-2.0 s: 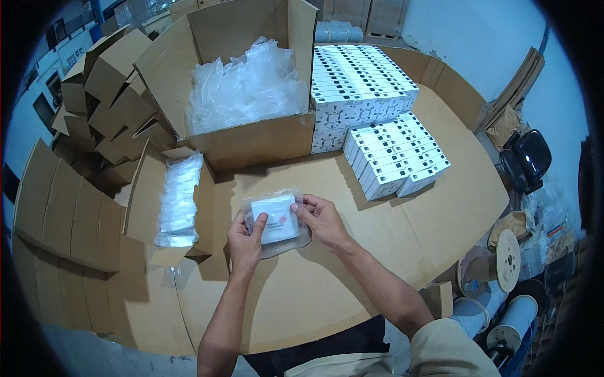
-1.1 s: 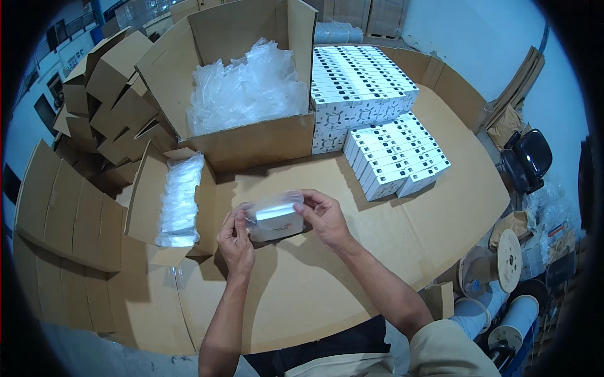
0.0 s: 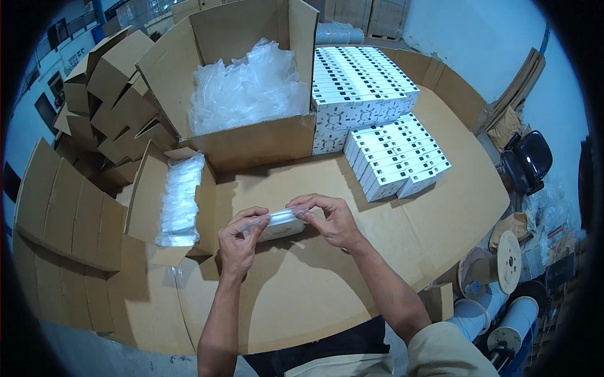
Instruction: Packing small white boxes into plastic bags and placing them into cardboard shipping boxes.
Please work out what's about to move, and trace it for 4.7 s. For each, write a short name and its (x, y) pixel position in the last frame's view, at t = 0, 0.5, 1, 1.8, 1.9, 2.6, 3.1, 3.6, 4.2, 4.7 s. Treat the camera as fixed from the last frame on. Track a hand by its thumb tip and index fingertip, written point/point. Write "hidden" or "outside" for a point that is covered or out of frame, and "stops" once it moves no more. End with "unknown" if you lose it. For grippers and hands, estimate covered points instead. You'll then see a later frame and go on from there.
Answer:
small white box in clear plastic bag: (280, 223) (279, 224) (277, 224) (279, 225) (279, 225) (280, 224) (278, 224) (272, 223) (197, 201) (188, 204)
left hand: (268, 220)/(268, 216) (262, 217)/(258, 220) (262, 216)/(251, 214) (264, 217)/(250, 211) (264, 217)/(249, 210) (277, 229)/(271, 212) (279, 229)/(267, 211) (275, 238)/(246, 210) (253, 312)/(239, 293) (250, 309)/(241, 294)
right hand: (298, 214)/(292, 212) (297, 212)/(302, 215) (300, 229)/(292, 216) (292, 227)/(287, 213) (292, 227)/(288, 213) (294, 226)/(288, 213) (295, 224)/(286, 207) (295, 225)/(284, 210) (224, 211)/(227, 194) (209, 209)/(211, 196)

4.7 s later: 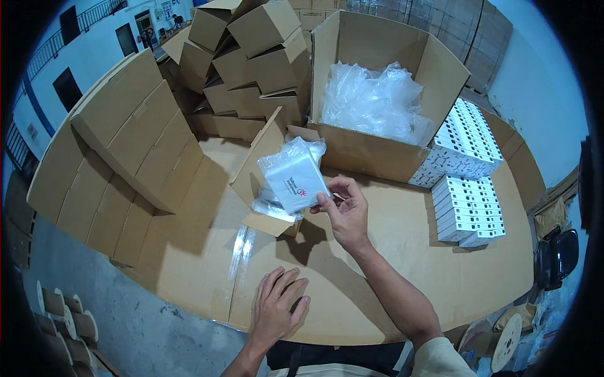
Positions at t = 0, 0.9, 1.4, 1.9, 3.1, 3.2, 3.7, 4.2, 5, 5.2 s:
small white box in clear plastic bag: (297, 182) (287, 194) (273, 199) (270, 203) (277, 213) (277, 213) (274, 212) (264, 220) (318, 240) hidden
cardboard shipping box filled with bagged white boxes: (277, 182) (277, 182) (277, 182) (277, 182) (277, 182) (277, 182) (286, 180) (300, 198) (364, 242) (366, 244)
right hand: (319, 195)/(325, 184) (312, 211)/(310, 193) (297, 210)/(280, 192) (280, 230)/(271, 197) (345, 232)/(342, 193) (346, 236)/(342, 199) (342, 253)/(336, 214) (361, 244)/(370, 207) (387, 264)/(409, 248) (386, 264)/(405, 253)

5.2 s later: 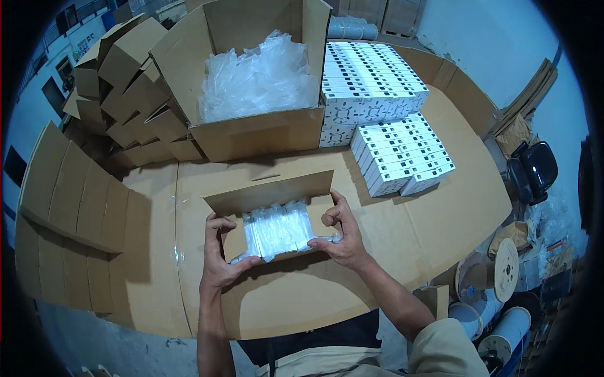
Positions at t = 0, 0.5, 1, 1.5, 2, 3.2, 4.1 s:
left hand: (260, 260)/(229, 224) (246, 269)/(225, 238) (249, 259)/(233, 235) (252, 264)/(244, 244) (245, 265)/(242, 246) (279, 260)/(257, 246) (278, 259)/(260, 248)
right hand: (307, 242)/(328, 224) (308, 240)/(321, 203) (301, 260)/(301, 248) (302, 261)/(300, 251) (328, 242)/(326, 235) (300, 258)/(304, 251) (302, 260)/(303, 254)

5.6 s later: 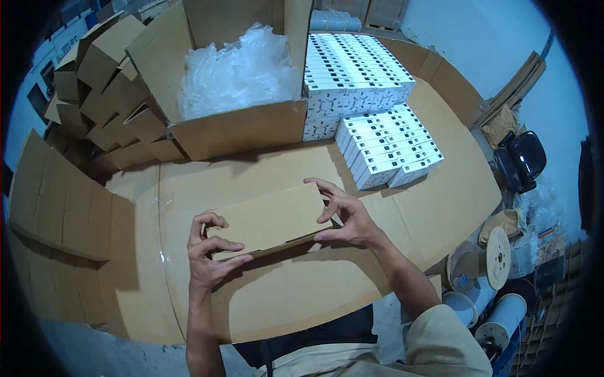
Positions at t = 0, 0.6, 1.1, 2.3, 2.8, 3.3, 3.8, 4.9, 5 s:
cardboard shipping box filled with bagged white boxes: (270, 223) (267, 224) (269, 221) (105, 282) (111, 299) (106, 292) (105, 291) (92, 302) (92, 302)
left hand: (253, 261)/(240, 249) (251, 260)/(238, 250) (250, 259)/(229, 228) (122, 318)/(96, 322) (126, 325)/(106, 331) (117, 316)/(97, 322) (121, 312)/(95, 327) (77, 215)/(60, 204) (72, 172)/(57, 160)
right hand: (316, 239)/(324, 223) (315, 229)/(324, 225) (360, 210)/(333, 179) (348, 199)/(336, 181) (354, 196)/(342, 181) (357, 197)/(343, 182) (353, 199)/(339, 186) (344, 211)/(331, 201) (342, 212)/(330, 202)

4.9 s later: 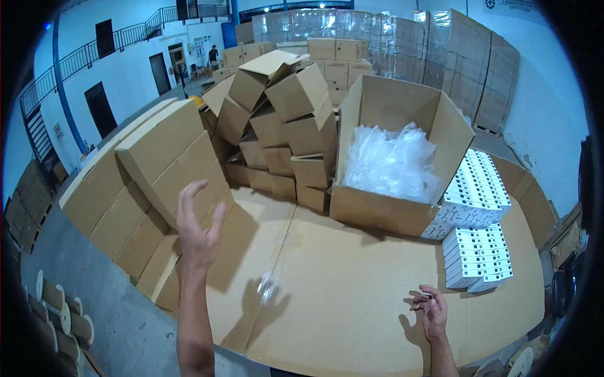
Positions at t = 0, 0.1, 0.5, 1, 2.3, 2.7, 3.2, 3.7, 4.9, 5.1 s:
empty cardboard shipping box: (260, 78) (260, 78) (263, 77) (263, 79) (278, 201) (308, 275) (303, 279) (308, 275) (298, 250) (302, 240)
left hand: (218, 206)/(202, 185) (233, 170)/(220, 149) (252, 84)/(240, 63) (250, 76)/(254, 59) (202, 245)/(223, 251) (260, 300)/(273, 309) (253, 298)/(260, 295) (315, 313)/(313, 301) (308, 303)/(279, 284) (311, 288)/(280, 270)
right hand: (432, 299)/(423, 289) (429, 300)/(422, 290) (421, 304)/(417, 298) (421, 305)/(417, 302) (402, 327)/(398, 324) (369, 288)/(382, 264) (332, 263)/(337, 244) (337, 243)/(336, 238) (384, 292)/(387, 281) (380, 293)/(384, 282)

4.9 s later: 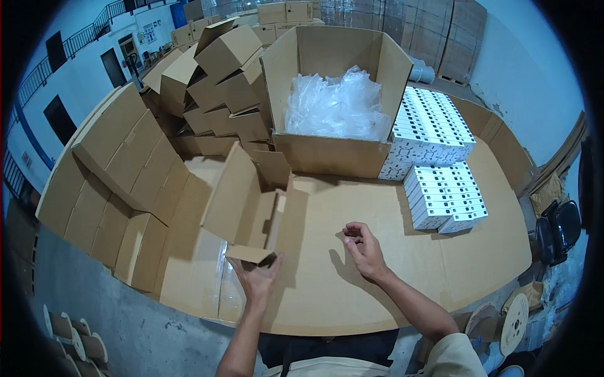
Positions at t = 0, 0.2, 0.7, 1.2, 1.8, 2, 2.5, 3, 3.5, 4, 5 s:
empty cardboard shipping box: (253, 206) (254, 195) (249, 185) stops
small white box with red logo: (432, 221) (432, 221) (432, 221) (432, 221) (432, 221) (433, 222) (428, 226) (403, 228) (344, 212) (342, 192) (340, 191)
left hand: (274, 260)/(242, 244) (274, 244)/(239, 229) (270, 236)/(237, 220) (298, 254)/(295, 237) (315, 223)/(318, 212) (316, 222)/(319, 212) (319, 221)/(320, 211) (332, 224)/(332, 217) (321, 205)/(329, 206) (326, 203)/(321, 182) (314, 202)/(311, 186)
right hand: (347, 239)/(349, 227) (342, 240)/(346, 228) (338, 241)/(342, 229) (387, 249)/(391, 230) (430, 235)/(436, 216) (430, 234)/(436, 219) (434, 235)/(434, 225) (404, 238)/(405, 221) (350, 222)/(345, 205) (354, 203)/(363, 187) (361, 216)/(367, 192)

